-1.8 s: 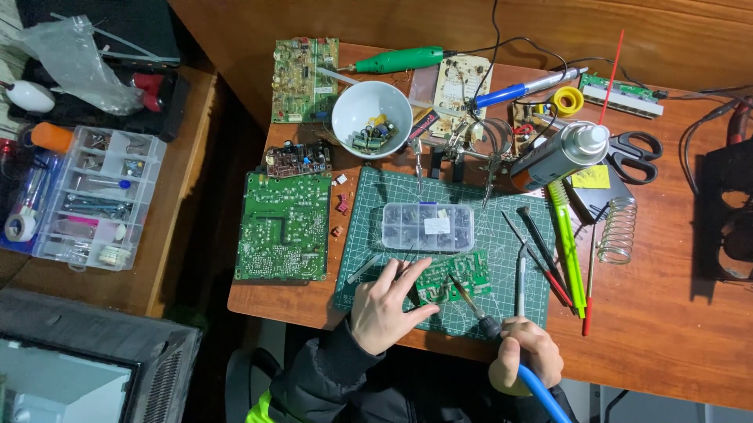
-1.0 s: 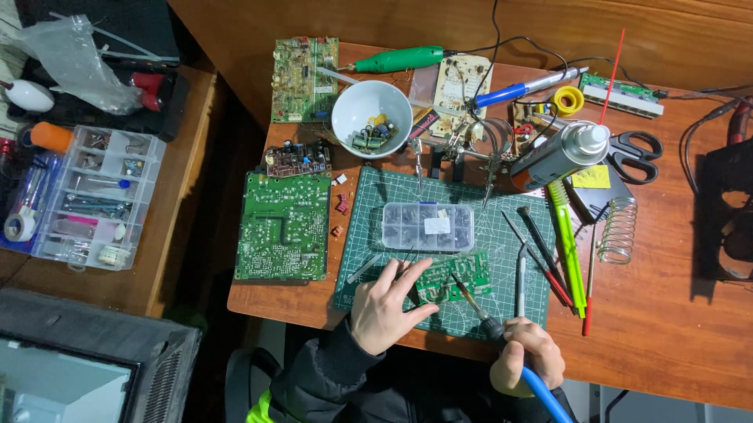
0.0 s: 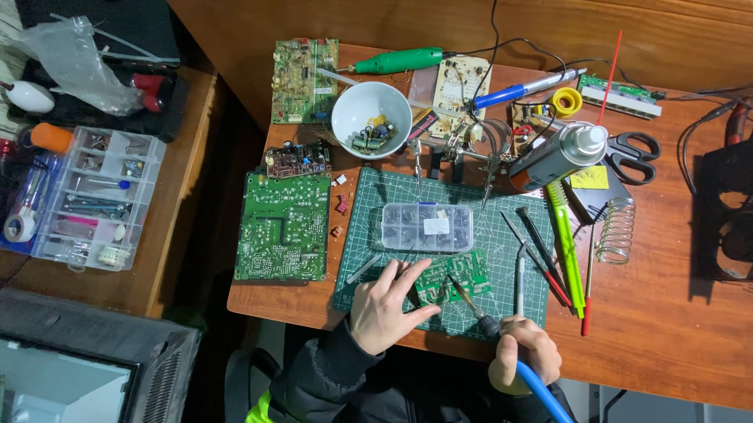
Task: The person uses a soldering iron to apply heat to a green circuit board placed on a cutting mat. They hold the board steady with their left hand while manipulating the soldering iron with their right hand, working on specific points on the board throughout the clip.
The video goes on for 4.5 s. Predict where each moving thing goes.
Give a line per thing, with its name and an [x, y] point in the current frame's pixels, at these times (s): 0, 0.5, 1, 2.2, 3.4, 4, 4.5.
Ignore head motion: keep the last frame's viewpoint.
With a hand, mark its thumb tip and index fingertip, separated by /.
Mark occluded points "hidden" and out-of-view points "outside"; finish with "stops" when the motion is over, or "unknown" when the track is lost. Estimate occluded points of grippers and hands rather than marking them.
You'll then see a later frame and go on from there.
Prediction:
right hand: [507, 336]/[506, 341] [506, 334]/[506, 341] [509, 339]/[508, 342] [510, 340]/[510, 342] [507, 337]/[507, 341] [508, 338]/[510, 342] [521, 343]/[515, 341]

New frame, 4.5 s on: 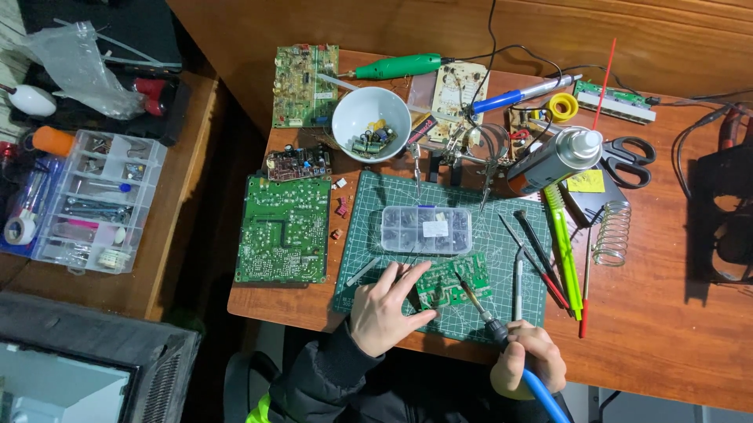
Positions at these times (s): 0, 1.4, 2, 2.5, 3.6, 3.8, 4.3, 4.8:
blue-handled soldering iron with black collar: [512, 350] [496, 351] [496, 351] [492, 348] [513, 352] [519, 353] [530, 354] [534, 357]
right hand: [520, 345]/[514, 342] [489, 344]/[490, 342] [490, 345]/[492, 342] [480, 346]/[485, 337] [522, 347]/[520, 343] [531, 350]/[527, 345] [540, 348]/[538, 346] [545, 354]/[541, 346]

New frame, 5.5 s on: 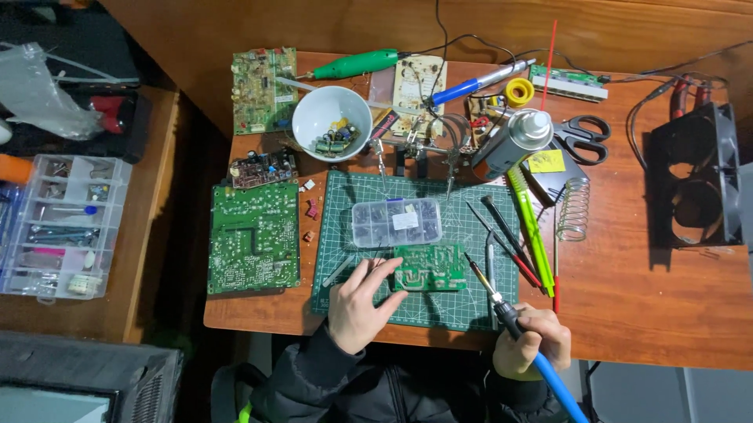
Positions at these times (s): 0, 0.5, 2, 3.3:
blue-handled soldering iron with black collar: [521, 335] [521, 338] [519, 326] [498, 329]
small green circuit board: [429, 267] [435, 267] [410, 264] [406, 263]
left hand: [403, 287]/[398, 260] [430, 293]/[423, 254] [401, 287]/[389, 256] [400, 287]/[387, 250]
right hand: [531, 333]/[523, 323] [530, 336]/[521, 324] [520, 331]/[522, 310] [492, 316]/[497, 315]

